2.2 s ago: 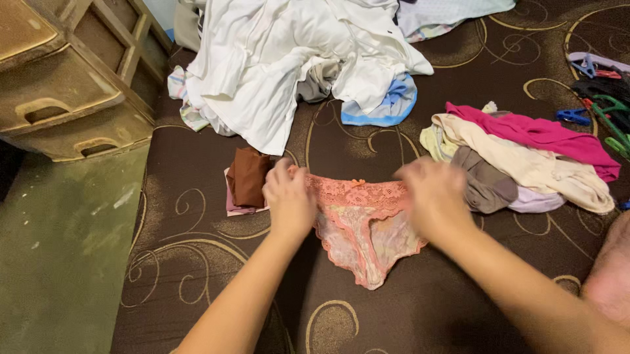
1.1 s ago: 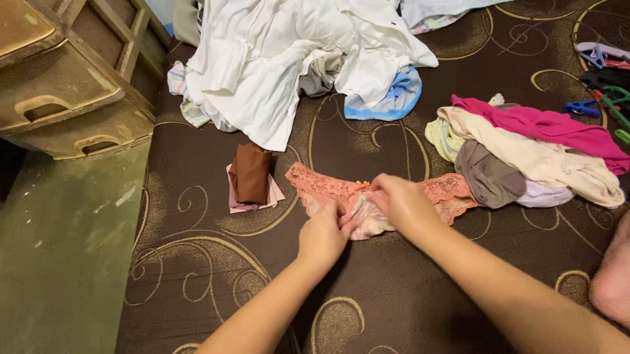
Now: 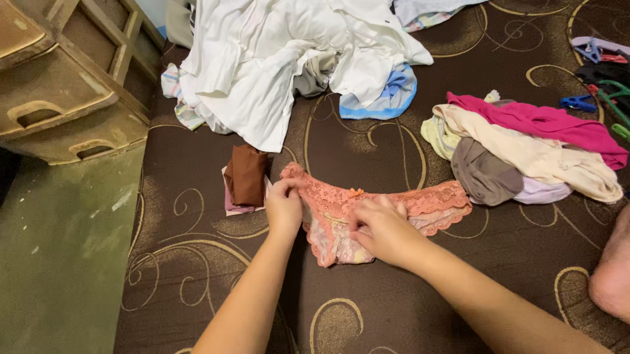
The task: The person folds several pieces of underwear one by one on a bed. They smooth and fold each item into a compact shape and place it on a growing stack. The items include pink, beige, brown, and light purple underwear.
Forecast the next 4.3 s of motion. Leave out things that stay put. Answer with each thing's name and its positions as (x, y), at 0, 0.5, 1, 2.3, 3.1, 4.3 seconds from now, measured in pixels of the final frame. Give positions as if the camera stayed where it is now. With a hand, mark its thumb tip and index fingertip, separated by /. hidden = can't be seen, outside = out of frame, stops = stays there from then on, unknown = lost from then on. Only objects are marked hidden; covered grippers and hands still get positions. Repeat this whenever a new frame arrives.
coral lace underwear: (346, 214) (340, 214) (331, 212) (375, 205) (344, 211) (341, 238)
left hand: (296, 184)/(300, 180) (306, 202)/(289, 176) (303, 200)/(281, 174) (344, 218)/(339, 184) (327, 204)/(304, 196) (353, 224)/(338, 189)
right hand: (351, 241)/(355, 233) (352, 256)/(347, 242) (350, 211)/(355, 204) (428, 190)/(447, 181) (368, 204)/(393, 196) (352, 216)/(341, 206)

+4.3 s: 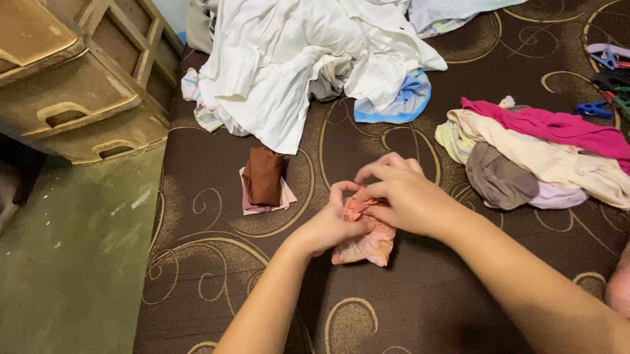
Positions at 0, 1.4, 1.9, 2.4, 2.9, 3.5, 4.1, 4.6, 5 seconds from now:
coral lace underwear: (366, 236) (248, 158) (262, 163) (270, 175) stops
magenta underwear: (548, 128) (548, 128) (548, 128) (535, 112) outside (435, 174) (424, 140) (441, 144) (428, 115)
left hand: (370, 225)/(355, 190) (236, 168)/(243, 162) (258, 160)/(241, 172) (262, 165)/(238, 155) (342, 100)/(333, 74) (363, 135)/(349, 110) (266, 143)/(268, 137) (279, 125)/(287, 127) (297, 131)/(285, 107)
right hand: (371, 216)/(360, 207) (302, 180)/(312, 169) (335, 216)/(337, 203) (542, 126)/(547, 111) outside (483, 175)/(475, 139) (615, 108)/(621, 89) outside (629, 69)/(614, 63)

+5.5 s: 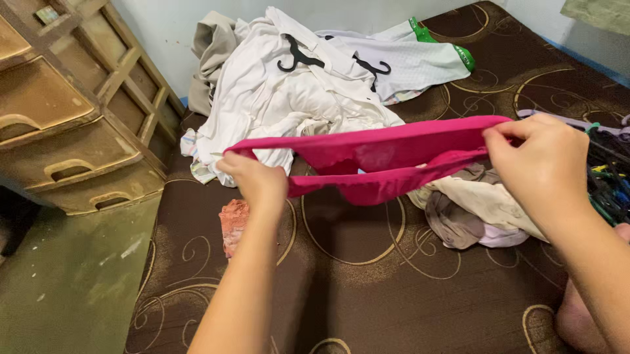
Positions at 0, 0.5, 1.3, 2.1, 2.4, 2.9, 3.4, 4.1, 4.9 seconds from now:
magenta underwear: (374, 160) (380, 178) (366, 158) (374, 242) (320, 342) (345, 281) (379, 305) (356, 281) (346, 274)
left hand: (274, 168)/(241, 154) (268, 180)/(271, 177) (238, 170)/(244, 152) (124, 272)/(120, 264) (118, 308)/(109, 297) (213, 266)/(219, 265) (217, 285)/(226, 269) outside/(353, 343) (311, 258)/(305, 250)
right hand: (493, 134)/(500, 137) (517, 173)/(511, 173) (497, 149)/(491, 144) (539, 250)/(531, 238) (547, 281)/(532, 263) (515, 269)/(511, 254) (518, 237)/(510, 228) outside (370, 255)/(377, 239)

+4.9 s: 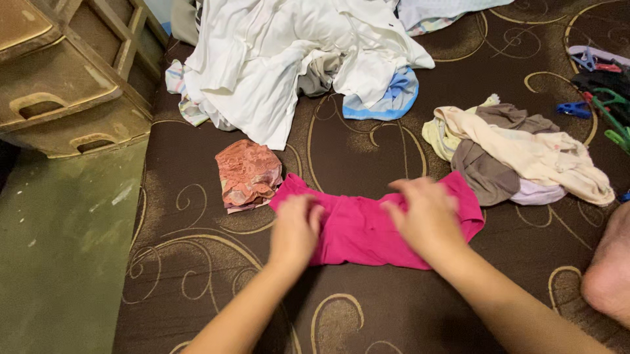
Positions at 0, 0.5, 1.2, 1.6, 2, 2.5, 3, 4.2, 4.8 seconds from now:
magenta underwear: (362, 229) (393, 226) (401, 229) (385, 229) (389, 223) (348, 214) (238, 172) (227, 179) (227, 179)
cream underwear: (529, 152) (529, 152) (529, 152) (529, 152) (529, 152) (529, 152) (529, 152) (513, 133) (544, 185)
left hand: (320, 210)/(313, 201) (296, 198)/(285, 196) (310, 198)/(319, 177) (346, 210)/(318, 204) (351, 217)/(353, 208) (335, 198)/(335, 194) (223, 166)/(221, 161) (419, 183)/(423, 177) (461, 151)/(435, 131)
right hand: (388, 208)/(397, 190) (524, 207)/(532, 205) (458, 210)/(471, 206) (422, 223)/(456, 219) (418, 214)/(430, 206) (365, 222)/(398, 190) (265, 183)/(282, 147) (550, 142)/(548, 134) (550, 118)/(520, 81)

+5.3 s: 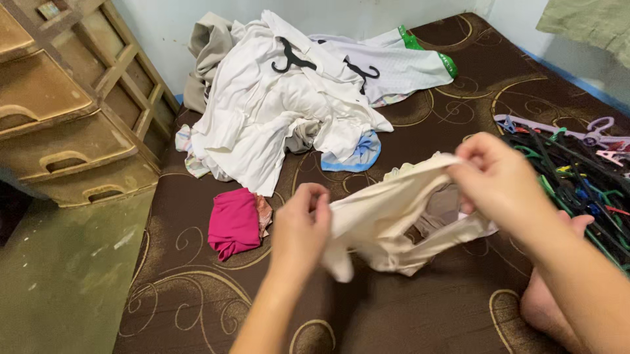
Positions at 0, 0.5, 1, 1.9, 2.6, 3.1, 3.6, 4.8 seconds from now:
cream underwear: (394, 216) (409, 193) (381, 222) (356, 212) (369, 209) (357, 219) (354, 219) (356, 270)
left hand: (325, 199)/(323, 194) (261, 226)/(261, 211) (260, 226)/(263, 209) (242, 218)/(253, 210) (263, 233)/(262, 208) (243, 215)/(247, 206) (195, 259)/(198, 251) outside/(366, 326)
right hand: (450, 170)/(455, 168) (497, 148)/(493, 165) (489, 182)/(472, 181) (460, 172)/(452, 169) (480, 182)/(476, 166) (472, 202)/(463, 190) (534, 199)/(530, 195) (393, 353)/(379, 333)

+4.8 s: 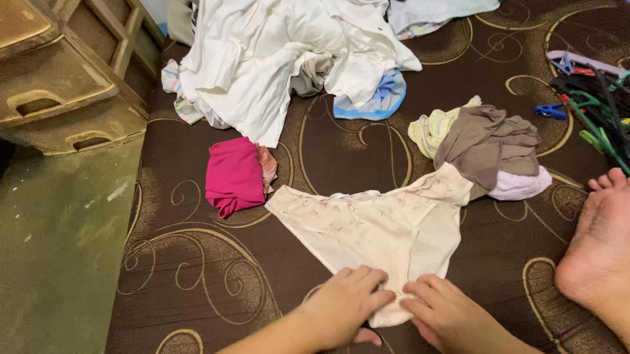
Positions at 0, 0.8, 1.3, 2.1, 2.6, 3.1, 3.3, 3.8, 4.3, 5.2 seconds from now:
cream underwear: (379, 234) (374, 233) (357, 236) (377, 236) (338, 218) (235, 165) (230, 162) stops
taupe brown underwear: (487, 146) (487, 146) (487, 146) (487, 146) (487, 146) (487, 146) (487, 146) (487, 141) (546, 98) (503, 139)
left hand: (378, 339)/(391, 297) (296, 204)/(271, 189) (297, 208)/(294, 206) (349, 235)/(336, 236) (329, 208)/(324, 210) (232, 170)/(220, 141) (224, 169)/(215, 141) (238, 176)/(213, 156) (519, 164)/(467, 92) (321, 156)/(332, 132)
right hand: (419, 325)/(404, 304) (445, 198)/(472, 179) (392, 231)/(397, 216) (403, 218)/(416, 213) (341, 246)/(342, 229) (330, 209)/(339, 184) (395, 202)/(400, 181) (465, 184)/(477, 171) (590, 73)/outside (545, 98)/outside

